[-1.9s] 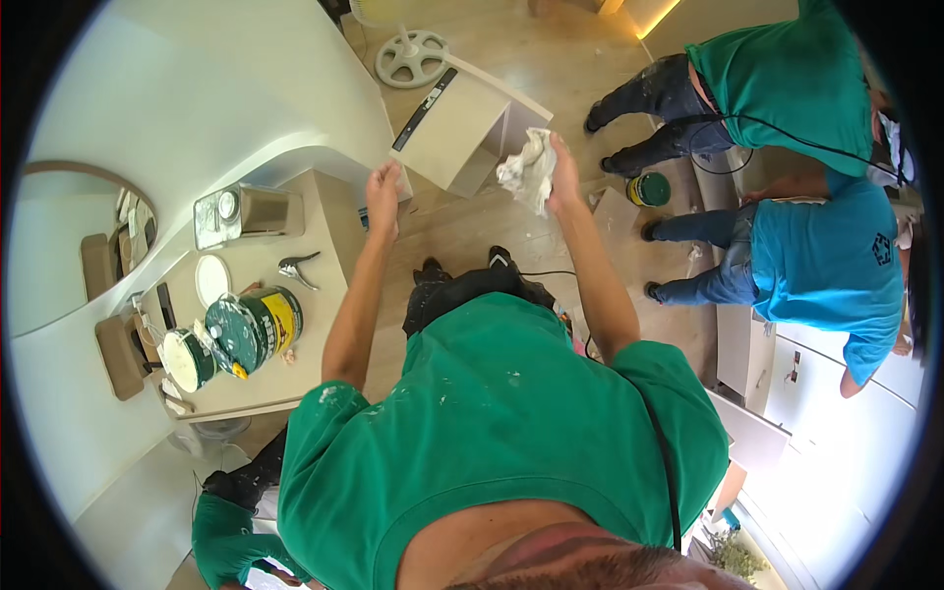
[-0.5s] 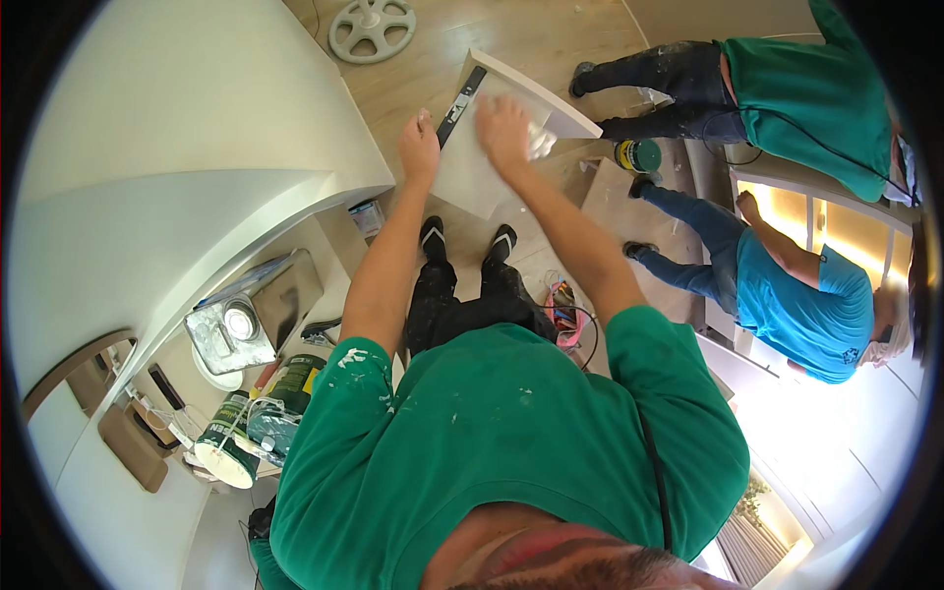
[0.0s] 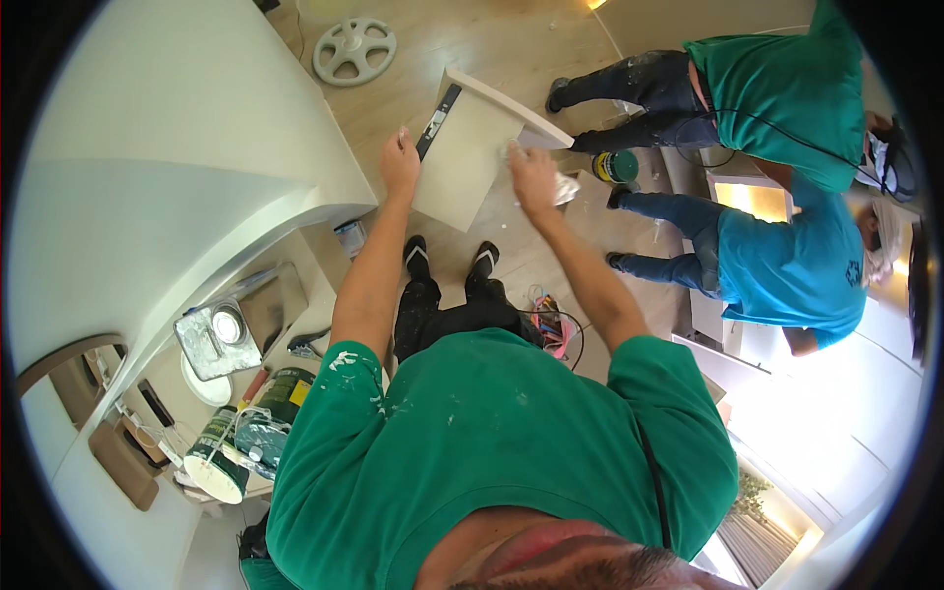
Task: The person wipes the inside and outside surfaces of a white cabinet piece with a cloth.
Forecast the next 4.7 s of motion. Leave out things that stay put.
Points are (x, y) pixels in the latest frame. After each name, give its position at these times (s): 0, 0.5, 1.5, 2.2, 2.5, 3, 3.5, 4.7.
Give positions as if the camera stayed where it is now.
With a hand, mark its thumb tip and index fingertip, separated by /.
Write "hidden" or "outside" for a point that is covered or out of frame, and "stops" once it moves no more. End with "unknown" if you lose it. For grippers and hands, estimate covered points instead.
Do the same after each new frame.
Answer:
white cloth: (558, 187) (532, 112) (605, 186) (595, 159) (575, 130) (576, 147) (580, 150) (581, 134)
left hand: (405, 129)/(406, 140) (443, 141)/(424, 135) (431, 139)/(418, 141) (430, 138)/(417, 139) (428, 140)/(409, 127) (425, 143)/(406, 139) (430, 142)/(413, 140) (433, 141)/(416, 136)
right hand: (518, 165)/(513, 145) (478, 94)/(473, 78) (571, 163)/(568, 145) (554, 146)/(554, 128) (535, 126)/(532, 118) (555, 146)/(552, 137) (559, 137)/(555, 132) (568, 135)/(552, 129)

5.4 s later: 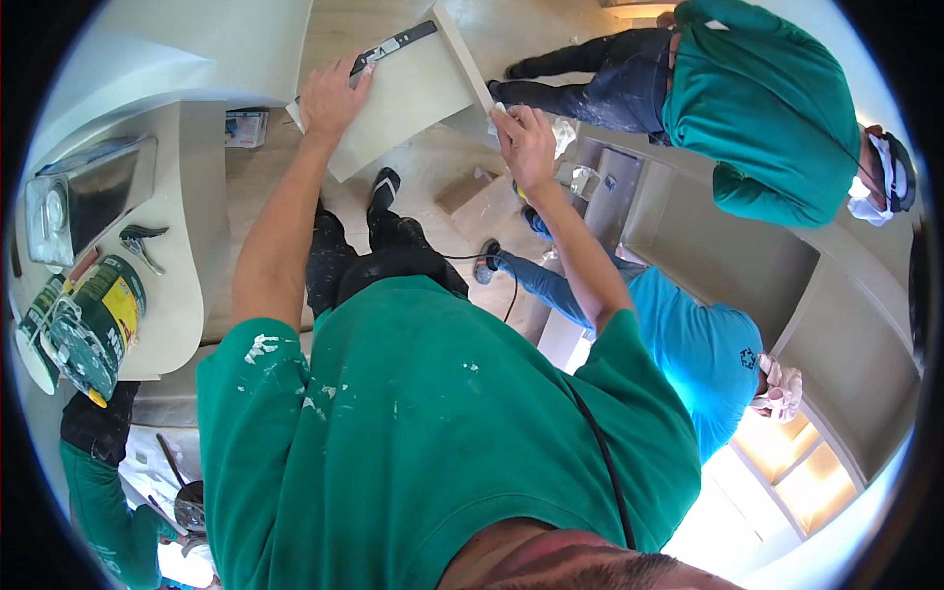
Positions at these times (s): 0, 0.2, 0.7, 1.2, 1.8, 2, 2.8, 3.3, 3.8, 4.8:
white cabinet drawer: (407, 94) (405, 96) (406, 96) (406, 93) (359, 78) (375, 61) (350, 56) (361, 57) (360, 59) (365, 87)
white cloth: (549, 136) (552, 134) (553, 137) (541, 131) (485, 76) (380, 88) (353, 114) (436, 85) (416, 98) (488, 90)
left hand: (370, 67)/(357, 54) (369, 68)/(356, 54) (369, 68)/(356, 52) (369, 63)/(356, 51) (333, 23)/(321, 16) (319, 8)/(306, 2) outside outside outside outside
right hand: (502, 130)/(495, 116) (502, 129)/(496, 116) (505, 132)/(498, 122) (491, 114)/(488, 108) (400, 57)/(402, 34) (321, 99)/(318, 94) (321, 113)/(320, 114) (426, 56)/(440, 50) (423, 98)/(423, 94) (435, 59)/(439, 31)

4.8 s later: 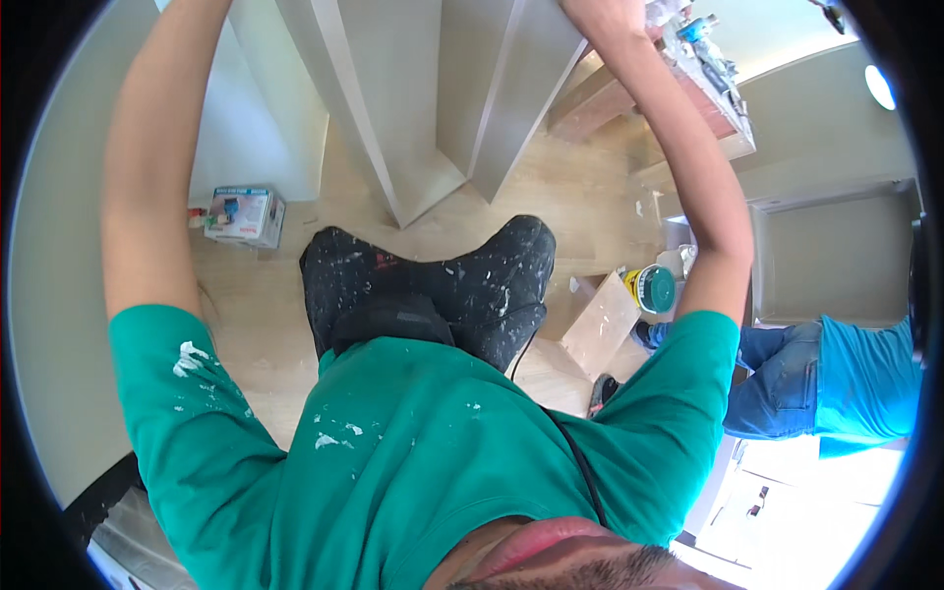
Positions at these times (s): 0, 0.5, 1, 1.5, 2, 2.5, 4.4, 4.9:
white cabinet drawer: (431, 81) (429, 76) (428, 71) (454, 58) (449, 51) (444, 46) (470, 57) (518, 38)
white cloth: (646, 15) (493, 182) (530, 109) (504, 1) outside outside (502, 164) (529, 185)
right hand: outside (490, 203)/(480, 184) (508, 133)/(485, 109) (481, 33)/(469, 0) outside outside (522, 165)/(515, 145) (550, 156)/(518, 134)

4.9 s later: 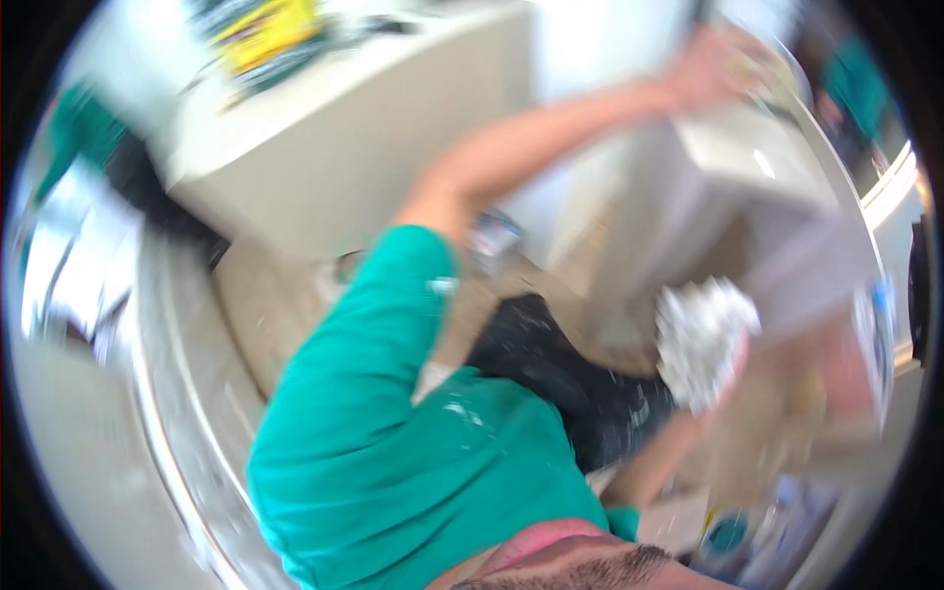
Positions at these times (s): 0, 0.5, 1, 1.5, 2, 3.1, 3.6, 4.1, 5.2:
white cabinet drawer: (745, 221) (727, 218) (727, 218) (711, 236) (708, 234) (719, 227) (718, 229) (714, 228) (705, 220)
white cloth: (702, 339) (714, 362) (686, 307) (734, 184) (714, 215) (754, 197) (763, 191) (742, 183) (742, 178)
left hand: (741, 67)/(742, 47) (716, 342)/(727, 299) (683, 272)/(682, 273) (739, 189)/(735, 174) (735, 214)/(737, 204) (756, 191)/(759, 184) (756, 200)/(763, 187) (745, 194)/(751, 179) (742, 185)/(749, 166)
right hand: (727, 322)/(714, 296) (734, 319)/(723, 296) (865, 236)/(892, 238) (870, 217)/(861, 201) (866, 216)/(858, 208) (865, 220)/(859, 215) (870, 226)/(861, 221) (863, 213)/(856, 210) (853, 202)/(848, 201)

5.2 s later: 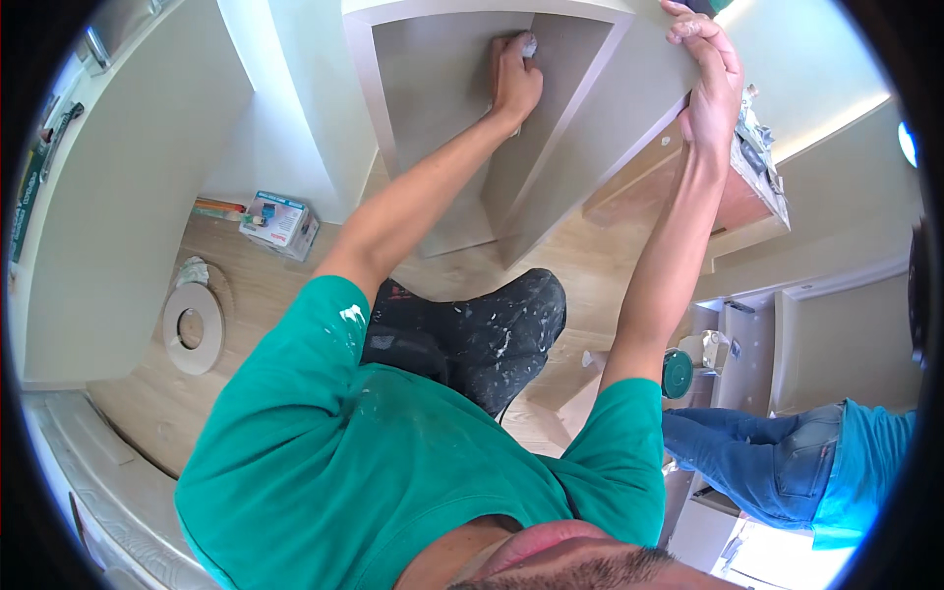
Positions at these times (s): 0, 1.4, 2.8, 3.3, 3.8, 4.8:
white cabinet drawer: (487, 111) (490, 109) (493, 117) (495, 112) (496, 117) (528, 126)
white cloth: (525, 49) (492, 89) (527, 41) (534, 36) (517, 61) (500, 153)
left hand: (528, 56)/(532, 33) (543, 66)/(538, 45) (530, 36)/(533, 17) (530, 44)/(534, 22) (582, 29)/(581, 3) (535, 133)/(524, 119)
right hand: (687, 36)/(679, 35) (705, 37)/(692, 37) (718, 47)/(707, 45) (720, 47)/(707, 43) (721, 47)/(706, 42) (748, 67)/(734, 57)

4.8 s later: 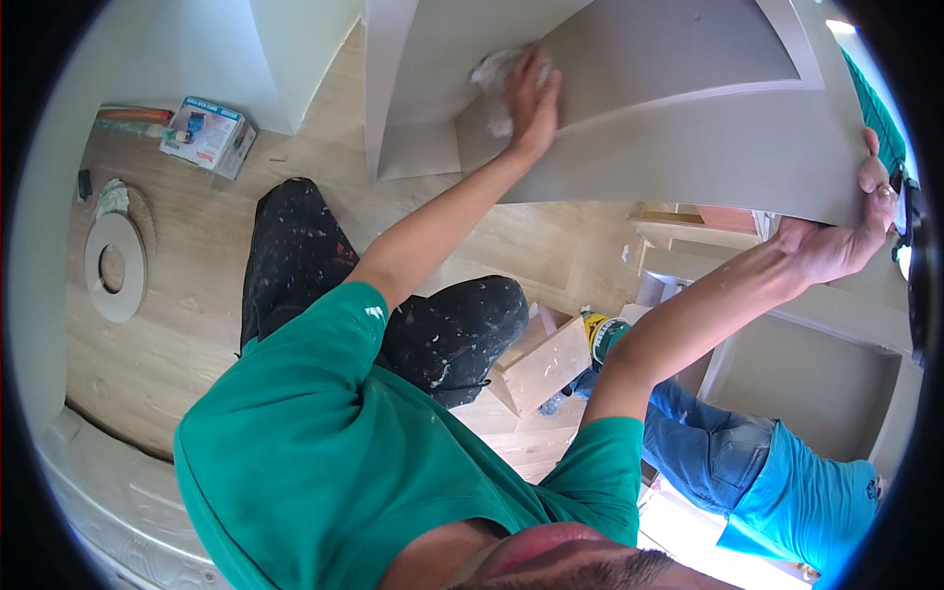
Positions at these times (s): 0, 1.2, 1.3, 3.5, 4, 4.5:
white cloth: (501, 86) (511, 85) (500, 123) (532, 103) (451, 172) (570, 69)
left hand: (557, 75)/(545, 52) (540, 70)/(538, 50) (518, 82)/(514, 68) (627, 81)/(590, 30) (460, 124)/(473, 132) (641, 119)/(622, 51)

